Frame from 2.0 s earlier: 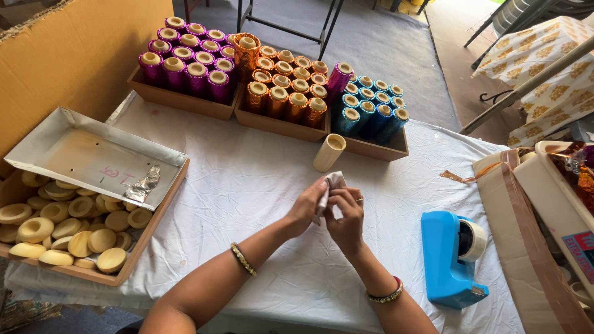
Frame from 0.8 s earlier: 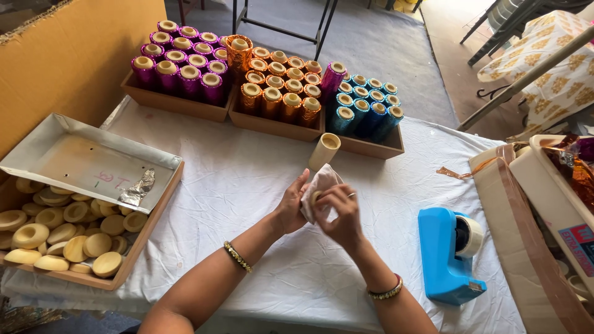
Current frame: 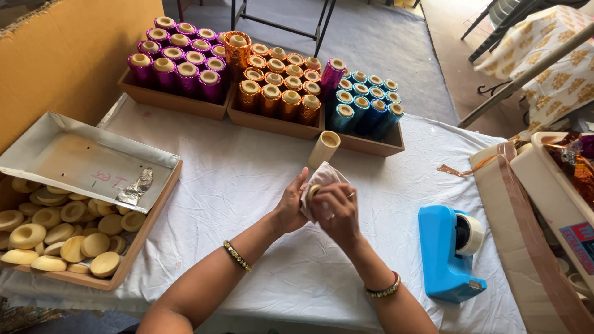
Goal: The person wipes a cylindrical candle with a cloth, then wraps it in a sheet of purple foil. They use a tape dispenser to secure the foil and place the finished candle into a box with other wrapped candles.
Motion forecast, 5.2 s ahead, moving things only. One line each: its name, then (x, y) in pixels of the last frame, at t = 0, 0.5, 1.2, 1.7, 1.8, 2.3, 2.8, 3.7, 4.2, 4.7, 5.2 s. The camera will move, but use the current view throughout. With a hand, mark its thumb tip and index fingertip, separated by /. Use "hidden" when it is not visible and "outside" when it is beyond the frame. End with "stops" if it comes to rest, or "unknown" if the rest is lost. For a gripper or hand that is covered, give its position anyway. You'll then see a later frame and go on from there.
pale pink cloth: (321, 184) (321, 186) (319, 184) (328, 186) (332, 184) (330, 182) (320, 194) (317, 202) (310, 207) (323, 201) (328, 201)
small cream ring cap: (315, 191) hidden hidden (338, 183) (337, 183) (335, 182) (335, 188) stops
left hand: (303, 168)/(331, 183) (318, 181)/(331, 173) (313, 180)/(321, 178) (329, 184)/(332, 188) (331, 189)/(332, 188) (327, 191)/(332, 185) (329, 185)/(330, 188) (329, 184)/(332, 189) (325, 184)/(328, 190) (333, 199)/(328, 191) (335, 197)/(334, 193)
right hand: (312, 202)/(316, 200) (315, 204)/(320, 199) (324, 198)/(322, 183) (334, 190)/(337, 177) (342, 186)/(334, 180) (334, 190)/(334, 177) (328, 196)/(337, 178) (329, 194)/(334, 181) (325, 199)/(329, 177) (336, 188)/(323, 188) (339, 190)/(330, 186)

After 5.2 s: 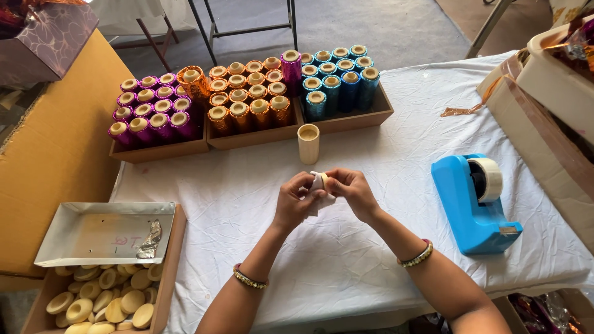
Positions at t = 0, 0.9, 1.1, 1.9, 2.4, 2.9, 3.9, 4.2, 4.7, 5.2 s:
pale pink cloth: (318, 195) (312, 200) (309, 204) (308, 201) (321, 180) (308, 203) (313, 200) (309, 189) (317, 195) (312, 192)
small cream ring cap: (324, 179) (322, 182) (321, 183) (325, 180) (327, 176) (321, 186) (335, 172) (338, 168) stops
left hand: (323, 189)/(322, 185) (316, 180)/(319, 185) (311, 177)/(319, 183) (316, 183)/(319, 181) (319, 188)/(321, 180) (312, 190)/(318, 184) (307, 181)/(303, 176) (316, 193)/(309, 194) (314, 187)/(313, 186) (329, 208)/(324, 178)
right hand: (329, 179)/(322, 177) (323, 183)/(319, 175) (320, 191)/(313, 172) (323, 187)/(314, 171) (332, 171)/(319, 177) (319, 196)/(316, 177) (330, 185)/(326, 178) (328, 191)/(325, 188) (333, 185)/(329, 183) (331, 181)/(328, 180)

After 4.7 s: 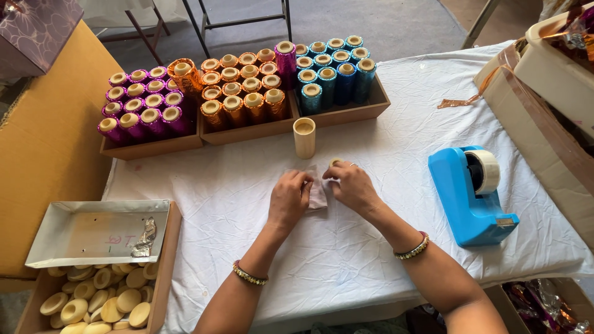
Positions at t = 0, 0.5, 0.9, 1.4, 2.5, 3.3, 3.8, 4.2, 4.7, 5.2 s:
pale pink cloth: (315, 191) (309, 189) (308, 191) (309, 181) (304, 198) (282, 198) (237, 176) (214, 188) (228, 205) (231, 192)
left hand: (312, 183)/(311, 182) (327, 204)/(322, 174) (308, 187)/(287, 168) (314, 185)/(305, 169) (304, 179)/(311, 167) (299, 184)/(300, 178) (254, 159)/(262, 150) (273, 171)/(266, 155) (267, 164)/(264, 151) (272, 172)/(274, 167)
right hand: (331, 181)/(327, 179) (329, 176)/(326, 175) (325, 180)/(323, 177) (318, 190)/(318, 156) (321, 175)/(320, 160) (313, 177)/(314, 159) (289, 149)/(302, 117) (265, 169)/(267, 155) (265, 175)/(264, 162) (265, 187)/(262, 160)

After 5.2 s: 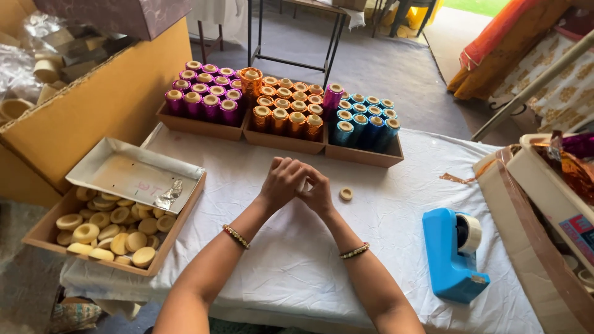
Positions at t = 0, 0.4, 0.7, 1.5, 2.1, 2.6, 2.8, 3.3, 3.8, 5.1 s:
pale pink cloth: (291, 165) (295, 160) (284, 158) (267, 154) (261, 151) (262, 152) (259, 144) (258, 172) stops
cream cylindrical candle: hidden hidden (292, 184) (286, 183) (287, 178) (287, 181) (297, 168) (307, 171) (310, 175) (310, 175)
left hand: (305, 175)/(309, 171) (295, 155)/(296, 151) (292, 153)/(295, 154) (276, 149)/(281, 151) (273, 145)/(279, 147) (277, 147)/(282, 150) (253, 137)/(262, 135) (253, 149)/(247, 137) (285, 161)/(284, 159) (271, 162)/(274, 157)
right hand: (291, 187)/(297, 164) (288, 188)/(297, 160) (284, 187)/(291, 163) (279, 192)/(285, 165) (281, 187)/(283, 166) (286, 182)/(279, 175) (299, 172)/(295, 156) (298, 185)/(309, 164) (366, 180)/(367, 146) outside

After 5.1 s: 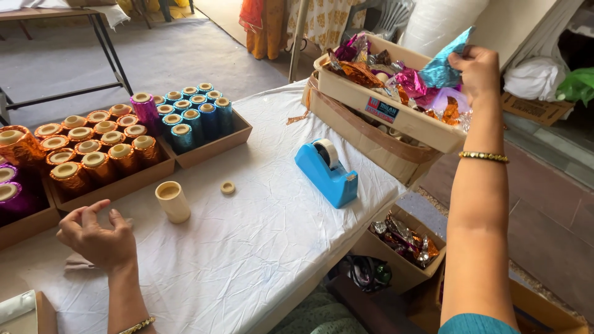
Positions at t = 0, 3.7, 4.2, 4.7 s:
blue foil piece: (445, 63) hidden (426, 97) (426, 97)
small orange and silver foil piece: (452, 112) (420, 87) (440, 115) (440, 115)
right hand: (448, 56)/(447, 53) (437, 67)/(437, 63) (383, 105)/(390, 83) (341, 144)/(343, 145)

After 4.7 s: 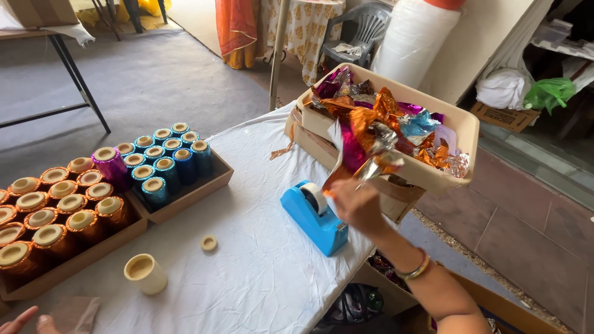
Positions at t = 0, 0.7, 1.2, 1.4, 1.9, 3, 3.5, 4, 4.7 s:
square orange foil sheet: (357, 139) (231, 279) (244, 273) (250, 262) (253, 289) stops
purple foil sheet: (351, 148) (211, 289) (186, 303) (176, 309) (176, 309) (176, 309) (176, 309) (176, 309) (194, 267)
crumpled orange foil sheet: (379, 137) (265, 211) (257, 213) (262, 193) (235, 226) (228, 238) (218, 229) (275, 204) (376, 121)
left hand: (25, 308)/(23, 313) (129, 282)/(129, 281) (251, 314)/(248, 280) (248, 312)/(242, 278) (244, 317)/(238, 291) (210, 275)/(175, 242) (170, 263)/(174, 269) (191, 273)/(198, 261) (220, 288)/(219, 282)
right hand: (333, 189)/(335, 190) (252, 266)/(238, 245) (268, 235)/(261, 229) (286, 212)/(279, 206) (249, 264)/(231, 239) (252, 247)/(244, 234) (277, 205)/(277, 199) (279, 215)/(279, 201) (323, 177)/(322, 168)

